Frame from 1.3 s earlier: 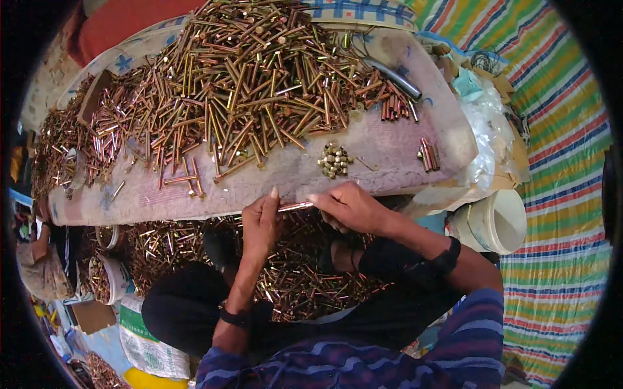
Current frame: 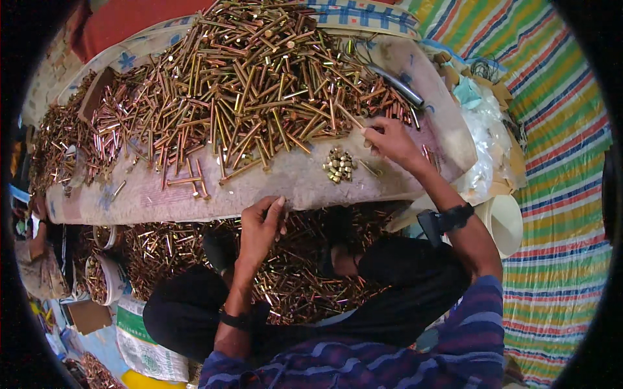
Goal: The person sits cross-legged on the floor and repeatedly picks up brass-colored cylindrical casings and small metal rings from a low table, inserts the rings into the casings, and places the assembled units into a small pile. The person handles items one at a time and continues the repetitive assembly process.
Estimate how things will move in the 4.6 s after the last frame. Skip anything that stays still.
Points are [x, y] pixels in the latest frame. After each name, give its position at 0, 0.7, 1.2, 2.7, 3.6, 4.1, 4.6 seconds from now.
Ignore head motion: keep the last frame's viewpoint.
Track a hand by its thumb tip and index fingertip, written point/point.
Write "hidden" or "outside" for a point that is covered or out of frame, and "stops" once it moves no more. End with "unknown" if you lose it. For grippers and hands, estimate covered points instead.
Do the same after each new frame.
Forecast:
long brass bolt: [350, 117] [312, 208] [293, 188] [301, 195] [295, 185] [299, 188] [300, 192]
small metal washer ring: hidden hidden hidden [314, 179] [288, 202] stops
brass cylindrical sleeve: hidden hidden hidden hidden [333, 137] [351, 143] [332, 168]
left hand: [282, 201]/[287, 206] [300, 217]/[300, 201] [287, 204]/[288, 216] [295, 212]/[298, 215] [291, 207]/[296, 213] [293, 209]/[298, 210] [293, 212]/[298, 213]
right hand: [364, 130]/[367, 138] [338, 205]/[345, 210] [359, 126]/[366, 119] [317, 172]/[314, 173] [345, 143]/[352, 135] [370, 140]/[373, 143] [356, 161]/[355, 159]

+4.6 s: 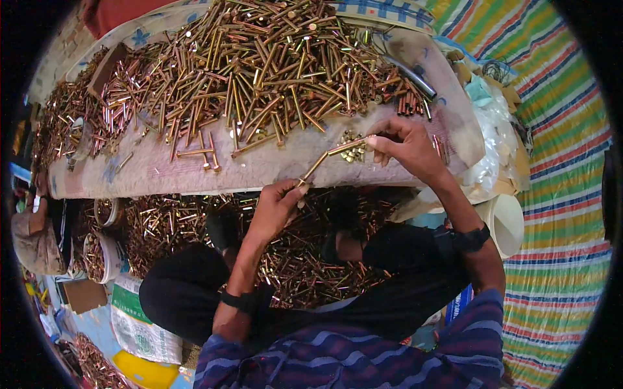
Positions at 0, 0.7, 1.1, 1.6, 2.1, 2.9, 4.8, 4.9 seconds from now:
long brass bolt: [312, 170] [320, 192] [321, 180] [317, 179] [321, 179] [322, 189] [326, 195] [327, 195]
brass cylindrical sleeve: [348, 146] [326, 189] [324, 177] [319, 177] [323, 178] [324, 188] [328, 194] [329, 194]
small brass cone nut: hidden hidden hidden hidden [348, 169] [344, 175] [347, 186] [350, 186]
left hand: [304, 189]/[309, 191] [318, 198]/[316, 190] [313, 193]/[312, 199] [308, 192]/[308, 199] [313, 196]/[311, 202] [315, 207]/[313, 213] [316, 207]/[309, 208] [316, 208]/[309, 208]
right hand: [371, 141]/[370, 140] [344, 182]/[349, 187] [370, 155]/[373, 143] [370, 154]/[379, 147] [352, 170]/[348, 164] [350, 179]/[344, 172] [347, 181]/[359, 196] [347, 181]/[360, 196]

